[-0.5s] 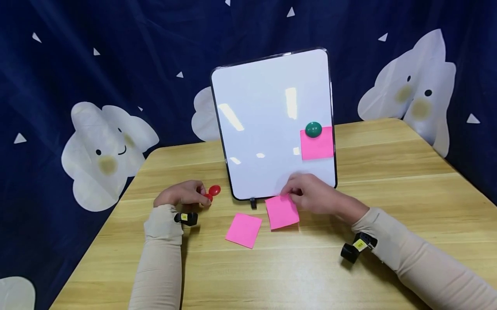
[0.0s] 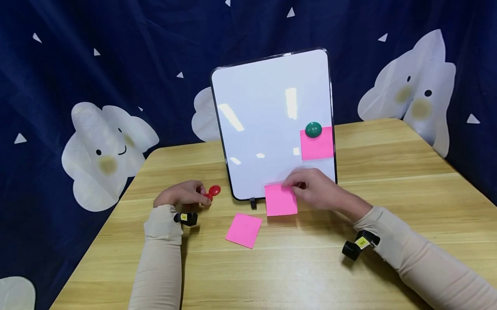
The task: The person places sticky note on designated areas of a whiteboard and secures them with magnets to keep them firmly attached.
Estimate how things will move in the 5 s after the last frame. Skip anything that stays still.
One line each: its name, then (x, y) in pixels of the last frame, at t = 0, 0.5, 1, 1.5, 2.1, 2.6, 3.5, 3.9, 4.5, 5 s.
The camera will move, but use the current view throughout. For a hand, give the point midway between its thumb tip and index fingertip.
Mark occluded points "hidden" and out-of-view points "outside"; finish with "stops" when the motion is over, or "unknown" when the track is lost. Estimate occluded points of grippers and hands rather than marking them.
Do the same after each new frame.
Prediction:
pink sticky note: (281, 200) (281, 192) (284, 185) (285, 177) (284, 165) (284, 156) (285, 153) stops
round red magnet: (208, 197) (207, 195) (207, 184) (207, 181) (207, 180) stops
left hand: (204, 202) (204, 201) (205, 189) (206, 183) stops
right hand: (286, 190) (289, 184) (291, 177) (292, 170) (291, 158) (292, 150) (292, 148) (288, 151) (285, 158) (286, 162)

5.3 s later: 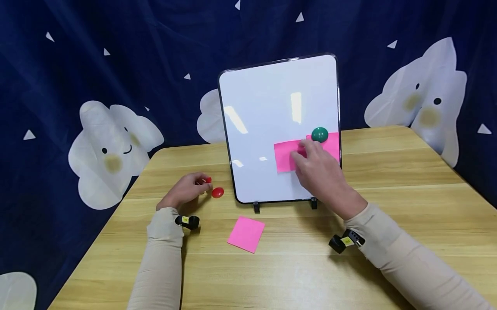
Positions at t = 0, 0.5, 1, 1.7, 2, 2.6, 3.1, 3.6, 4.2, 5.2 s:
round red magnet: (207, 180) (207, 180) (209, 177) (211, 170) (212, 167) (209, 159) (214, 154) (221, 154) (245, 149) (275, 146)
left hand: (208, 184) (209, 184) (210, 181) (211, 171) (213, 168) (211, 160) (214, 155) (221, 155) (245, 150) (275, 146)

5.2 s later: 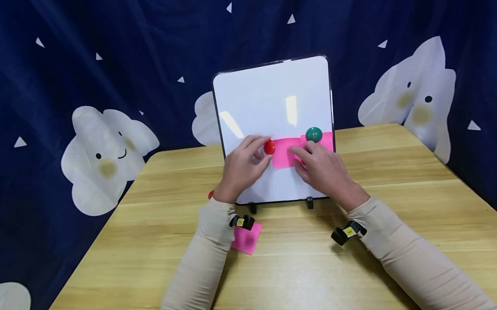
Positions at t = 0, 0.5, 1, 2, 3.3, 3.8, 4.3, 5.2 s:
round red magnet: (269, 147) (276, 146) (283, 143) (286, 139) stops
left hand: (269, 147) (277, 145) (283, 143) (287, 140) (277, 144) (258, 156) (232, 153) (213, 165)
right hand: (292, 159) (292, 158) (292, 158) (292, 158) (292, 156) (285, 162) (271, 183) (254, 223)

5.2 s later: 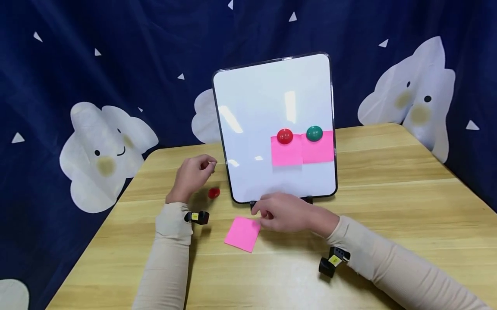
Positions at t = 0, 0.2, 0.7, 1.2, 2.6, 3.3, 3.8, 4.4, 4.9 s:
pink sticky note: (243, 234) (243, 234) (243, 234) (242, 233) (248, 231) (248, 233) (249, 237) (248, 238) (250, 249)
left hand: (213, 163) (212, 168) (211, 174) (212, 181) (212, 191) stops
right hand: (254, 220) (253, 225) (252, 228) (251, 235) (256, 232) (254, 229) (253, 231) (253, 231) (252, 236)

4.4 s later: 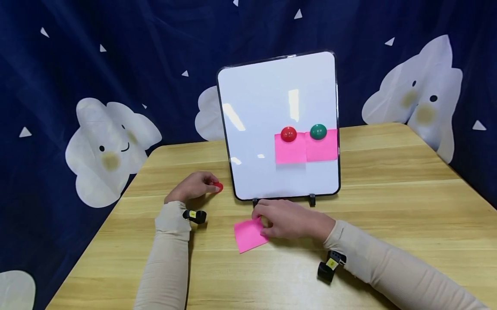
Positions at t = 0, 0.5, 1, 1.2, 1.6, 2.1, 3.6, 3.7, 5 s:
pink sticky note: (251, 235) (253, 246) (254, 240) (255, 239) (256, 237) (256, 237) (257, 224) (256, 222) (262, 212)
right hand: (256, 229) (255, 233) (257, 233) (258, 232) (260, 229) (260, 227) (262, 211) (262, 210) (261, 201)

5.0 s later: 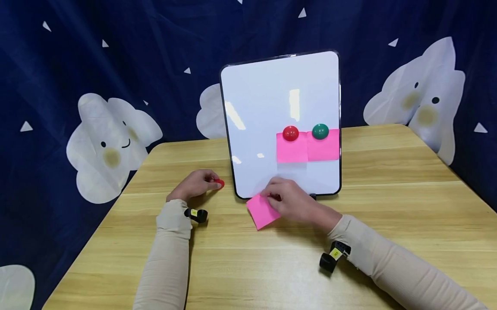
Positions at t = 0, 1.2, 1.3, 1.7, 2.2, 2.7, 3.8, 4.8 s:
pink sticky note: (263, 211) (265, 176) (265, 172) (262, 160) (259, 153) stops
right hand: (262, 200) (268, 170) (268, 165) (265, 154) (262, 149) stops

